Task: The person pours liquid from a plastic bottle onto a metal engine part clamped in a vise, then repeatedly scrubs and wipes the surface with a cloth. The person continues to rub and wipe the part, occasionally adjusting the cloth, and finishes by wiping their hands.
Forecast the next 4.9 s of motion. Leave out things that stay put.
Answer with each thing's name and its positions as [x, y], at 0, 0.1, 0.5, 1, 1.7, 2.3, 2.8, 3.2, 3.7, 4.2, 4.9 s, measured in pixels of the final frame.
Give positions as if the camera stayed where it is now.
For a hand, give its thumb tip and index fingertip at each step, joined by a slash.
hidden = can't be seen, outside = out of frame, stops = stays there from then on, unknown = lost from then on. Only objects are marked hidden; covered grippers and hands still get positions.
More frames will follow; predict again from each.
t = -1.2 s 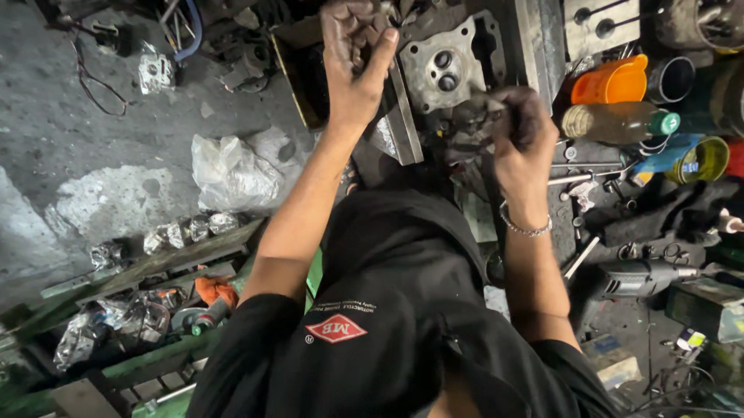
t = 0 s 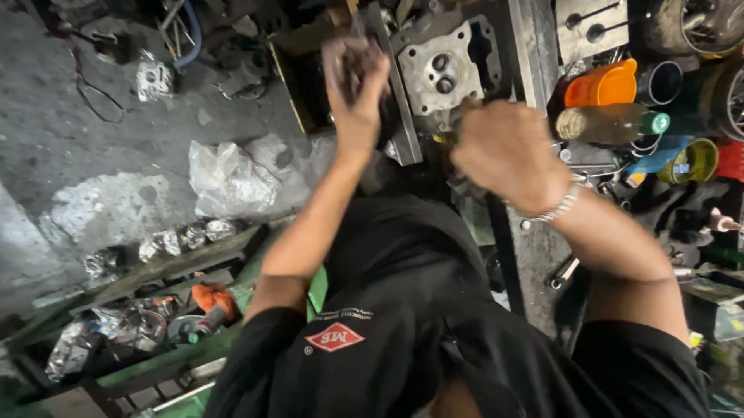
dirty gray striped cloth: [467, 130] [471, 144] [435, 118] [434, 119] [465, 169] [461, 172] [438, 187] [433, 126] [437, 137] [432, 116] [439, 136]
left hand: [382, 62]/[363, 51] [388, 80]/[369, 73] [397, 79]/[383, 73] [395, 82]/[382, 82] [392, 83]/[379, 82] [391, 81]/[378, 80] [390, 83]/[379, 83] [394, 85]/[383, 84] [393, 86]/[383, 86] [398, 82]/[387, 80] [408, 95]/[399, 91]
right hand: [477, 133]/[474, 116] [493, 121]/[486, 95] [453, 132]/[458, 118] [456, 130]/[458, 82] [477, 139]/[467, 118] [476, 136]/[453, 107] [461, 137]/[462, 116] [447, 128]/[439, 93] [446, 130]/[437, 94] [465, 128]/[455, 97] [437, 106]/[430, 94]

